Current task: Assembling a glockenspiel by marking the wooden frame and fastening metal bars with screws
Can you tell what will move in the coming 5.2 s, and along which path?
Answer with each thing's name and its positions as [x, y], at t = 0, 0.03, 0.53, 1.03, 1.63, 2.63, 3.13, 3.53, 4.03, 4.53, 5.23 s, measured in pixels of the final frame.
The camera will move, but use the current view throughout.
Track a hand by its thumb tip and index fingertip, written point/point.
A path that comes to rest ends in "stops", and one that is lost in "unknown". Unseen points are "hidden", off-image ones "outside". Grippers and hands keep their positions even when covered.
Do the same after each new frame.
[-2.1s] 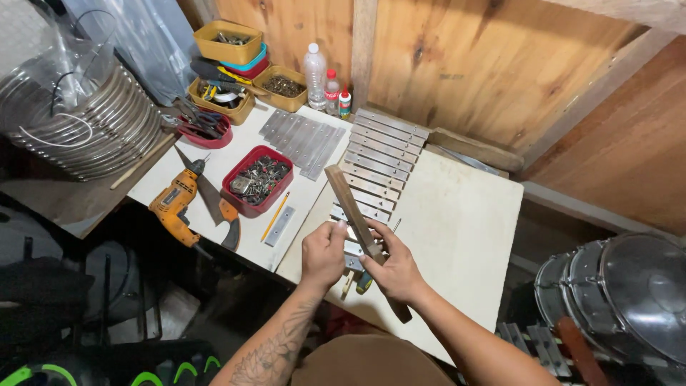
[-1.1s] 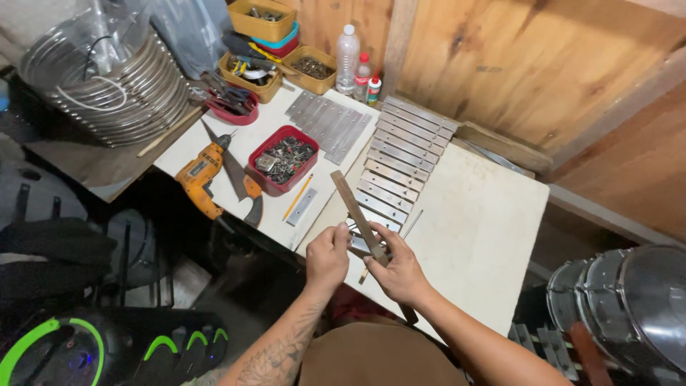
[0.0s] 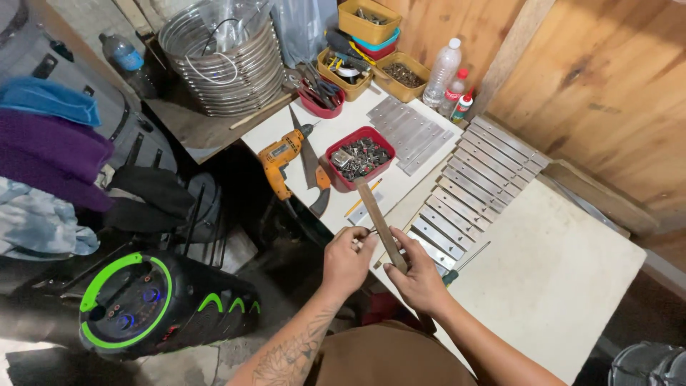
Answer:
wooden plank with rounded ends: [393, 252] [394, 252] [416, 254] [447, 264] [540, 313] [571, 315] [516, 275] [461, 245] [434, 230] [421, 227] [365, 170]
green and yellow screwdriver: [456, 271] [456, 271] [456, 271] [456, 271] [481, 262] [543, 269] [476, 242] [397, 207] [348, 189] [352, 179] [284, 95]
left hand: [373, 237]/[369, 240] [380, 241]/[371, 237] [387, 231]/[396, 247] [408, 241]/[408, 238] [455, 283]/[450, 282] [456, 278]/[465, 265] [417, 261]/[425, 248] [365, 238]/[370, 225] [327, 224]/[336, 212] [321, 217]/[319, 202] [277, 131]/[275, 129]
right hand: [388, 266]/[393, 229] [390, 267]/[395, 229] [409, 269]/[418, 231] [439, 274]/[452, 240] [539, 305]/[554, 292] [571, 317]/[587, 292] [518, 278]/[528, 251] [463, 246]/[473, 221] [429, 235]/[435, 203] [414, 226]/[417, 201] [359, 168]/[372, 152]

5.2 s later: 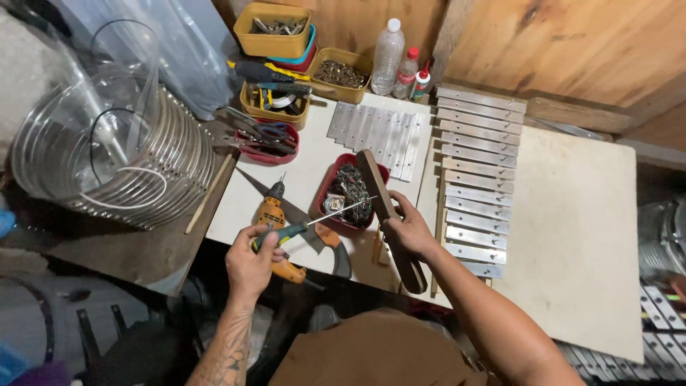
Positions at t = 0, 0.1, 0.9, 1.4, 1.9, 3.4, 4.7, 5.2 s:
green and yellow screwdriver: [302, 226] [301, 220] [296, 205] [302, 201] [298, 194] [303, 191] [298, 213] [292, 219]
left hand: [274, 233]/[267, 228] [263, 218]/[269, 225] [261, 193]/[264, 198] [265, 192]/[273, 202] [263, 196]/[253, 180] [270, 191]/[260, 178] [270, 211]/[269, 203] [264, 225]/[259, 213]
right hand: [386, 222]/[384, 194] [383, 217]/[384, 188] [381, 218]/[384, 189] [375, 217]/[380, 187] [383, 220]/[385, 196] [383, 222]/[382, 202] [381, 228]/[376, 207] [375, 230]/[370, 208]

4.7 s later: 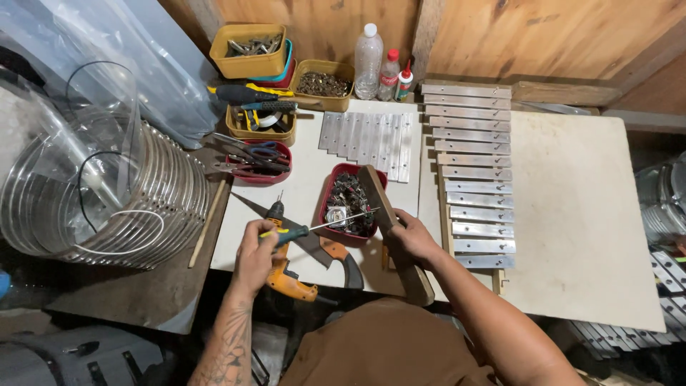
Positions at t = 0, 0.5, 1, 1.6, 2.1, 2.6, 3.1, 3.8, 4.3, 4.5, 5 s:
green and yellow screwdriver: [304, 231] [298, 237] [292, 239] [296, 240] [290, 238] stops
left hand: [275, 233]/[273, 225] [271, 248]/[264, 236] [264, 252]/[259, 241] [270, 259]/[270, 242] [263, 251]/[252, 240] [267, 248]/[259, 236] [257, 235]/[252, 235] [264, 252]/[256, 237] [267, 251]/[257, 240] [253, 237]/[264, 246] [265, 254]/[257, 242]

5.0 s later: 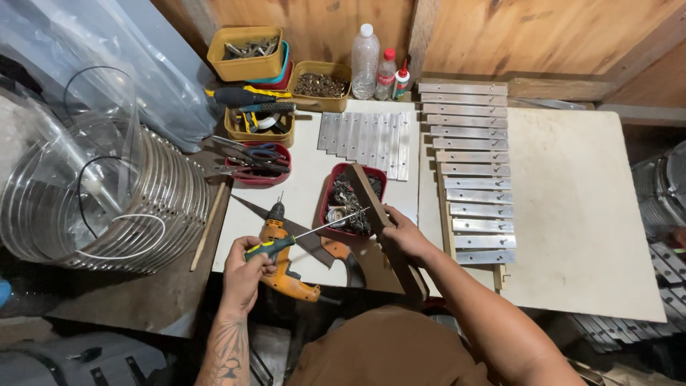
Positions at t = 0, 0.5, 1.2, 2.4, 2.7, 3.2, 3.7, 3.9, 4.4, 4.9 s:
wooden plank with rounded ends: [387, 233] [388, 231] [392, 225] [400, 245] [396, 243] [416, 234] [421, 230] [420, 229] [417, 230] [414, 233]
green and yellow screwdriver: [290, 240] [291, 239] [296, 244] [358, 212] [347, 208] [352, 220] [344, 244] [343, 244] [339, 245] [324, 234]
left hand: [265, 255]/[257, 243] [263, 251]/[252, 240] [268, 246]/[275, 257] [370, 228]/[366, 224] [365, 228]/[367, 230] [356, 240]/[346, 226] [333, 260]/[336, 244] [333, 261]/[335, 245] [329, 260]/[332, 244] [304, 243]/[317, 238]
right hand: [383, 235]/[375, 207] [384, 236]/[377, 206] [387, 230]/[385, 204] [392, 251]/[383, 221] [390, 255]/[384, 218] [404, 236]/[405, 211] [416, 232]/[416, 204] [412, 233]/[410, 202] stops

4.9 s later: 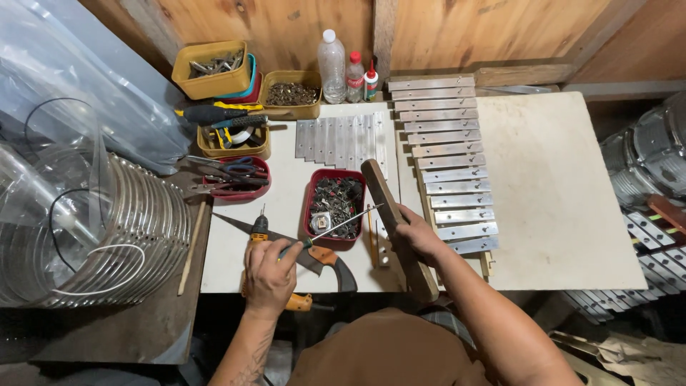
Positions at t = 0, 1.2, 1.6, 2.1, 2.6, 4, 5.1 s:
wooden plank with rounded ends: [398, 231] [383, 236] [378, 232] [374, 232] [372, 234] stops
green and yellow screwdriver: [308, 242] [288, 251] [286, 251] [283, 243] [324, 209] [311, 214] [325, 213]
left hand: [288, 253]/[301, 247] [261, 267]/[252, 256] [253, 257]/[254, 255] [308, 259]/[302, 255] [341, 216]/[340, 214] [337, 226]/[336, 230] [349, 226]/[346, 228]
right hand: [392, 235]/[388, 205] [376, 244]/[365, 213] [372, 240]/[363, 209] [368, 238]/[360, 208] [368, 243]/[357, 213] stops

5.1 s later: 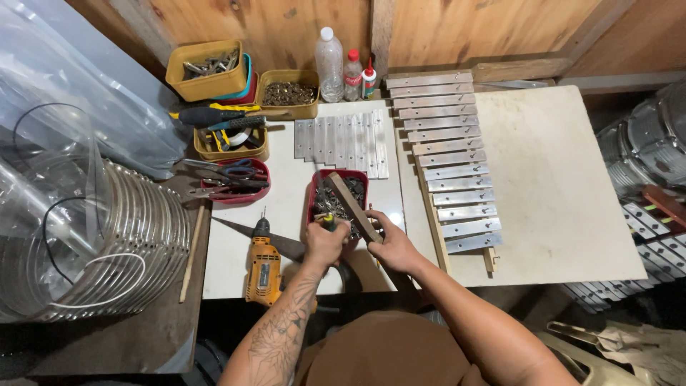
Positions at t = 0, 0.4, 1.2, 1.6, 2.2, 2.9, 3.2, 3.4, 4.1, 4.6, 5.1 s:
wooden plank with rounded ends: [374, 239] [374, 242] [374, 245] [375, 245] [375, 245] [376, 248] [376, 250] [377, 249] [378, 249] [389, 239] [402, 239]
green and yellow screwdriver: [327, 214] [328, 213] [332, 215] [329, 210] [337, 214] [332, 213] [334, 213] [338, 216] [330, 216] [328, 199] [315, 225]
left hand: [351, 227]/[348, 229] [351, 229]/[347, 231] [346, 229]/[341, 224] [342, 222]/[336, 219] [347, 226]/[341, 221] [345, 227]/[335, 217] [348, 228]/[331, 214] [347, 230]/[336, 215] [343, 230]/[333, 217] [344, 214]/[334, 205] [331, 238]/[322, 232]
right hand: [371, 248]/[362, 214] [372, 248]/[362, 216] [373, 245]/[361, 218] [369, 243]/[360, 221] [371, 244]/[361, 221] [372, 248]/[363, 224] [372, 250]/[363, 227] [374, 247]/[364, 225] [375, 247]/[366, 225] [380, 238]/[374, 210] [397, 236]/[390, 217]

